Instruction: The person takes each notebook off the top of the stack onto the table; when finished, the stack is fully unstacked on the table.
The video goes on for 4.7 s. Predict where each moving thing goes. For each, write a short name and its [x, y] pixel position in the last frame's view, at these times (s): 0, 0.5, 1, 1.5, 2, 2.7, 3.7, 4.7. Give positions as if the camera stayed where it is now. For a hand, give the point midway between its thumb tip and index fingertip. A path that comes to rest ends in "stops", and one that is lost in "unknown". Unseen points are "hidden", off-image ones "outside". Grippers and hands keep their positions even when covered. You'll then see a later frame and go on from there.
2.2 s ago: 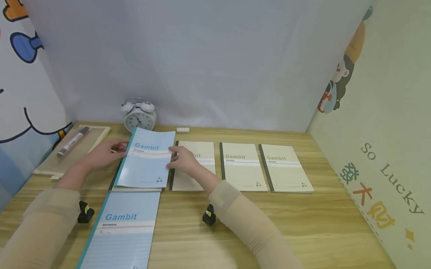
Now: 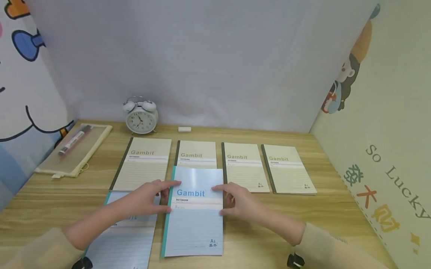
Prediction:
blue Gambit notebook: [195, 211] [194, 229] stops
left hand: [177, 192] [176, 213] [175, 216] [168, 191] [148, 163] [133, 157] [131, 159] [130, 150]
right hand: [214, 197] [212, 216] [212, 218] [204, 200] [184, 172] [162, 162] unknown

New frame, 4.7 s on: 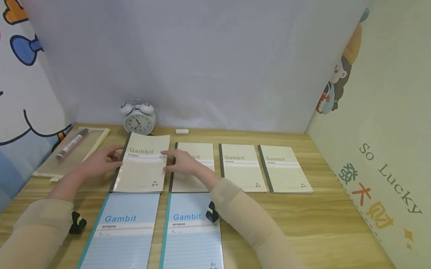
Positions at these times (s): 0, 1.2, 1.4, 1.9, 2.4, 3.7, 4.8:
cream Gambit notebook: [141, 163] [178, 142] [187, 139] [209, 141] [233, 163] [253, 229] [255, 230]
left hand: [128, 152] [156, 134] [163, 132] [184, 134] [207, 154] [229, 215] [213, 196]
right hand: [163, 158] [195, 130] [204, 128] [227, 131] [248, 149] [259, 211] [242, 190]

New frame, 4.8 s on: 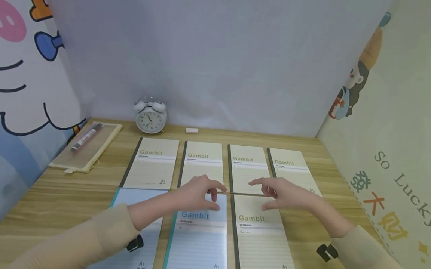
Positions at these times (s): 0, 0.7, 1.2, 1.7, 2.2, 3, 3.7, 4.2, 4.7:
cream Gambit notebook: [151, 163] [151, 163] [151, 163] [151, 163] [152, 163] [152, 161] [157, 151] [169, 143] [186, 135]
left hand: [221, 196] [170, 154] [143, 148] [140, 156] unknown
right hand: [250, 192] [213, 163] [190, 156] [172, 163] [169, 165] [169, 161] [177, 148] [189, 140] [204, 133]

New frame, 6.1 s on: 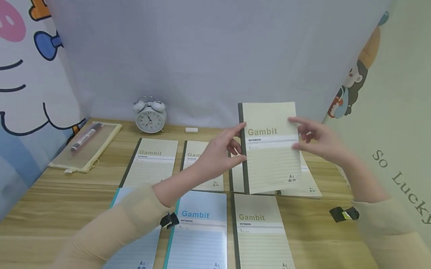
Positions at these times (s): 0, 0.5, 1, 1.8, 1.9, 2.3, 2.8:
cream Gambit notebook: [271, 147] [293, 171] [303, 200] [320, 235] [320, 236] [318, 234] [316, 234]
left hand: [242, 141] [262, 162] [273, 188] [289, 217] stops
right hand: [283, 134] [299, 150] [303, 178] [317, 209] [316, 211] [313, 209] [310, 206]

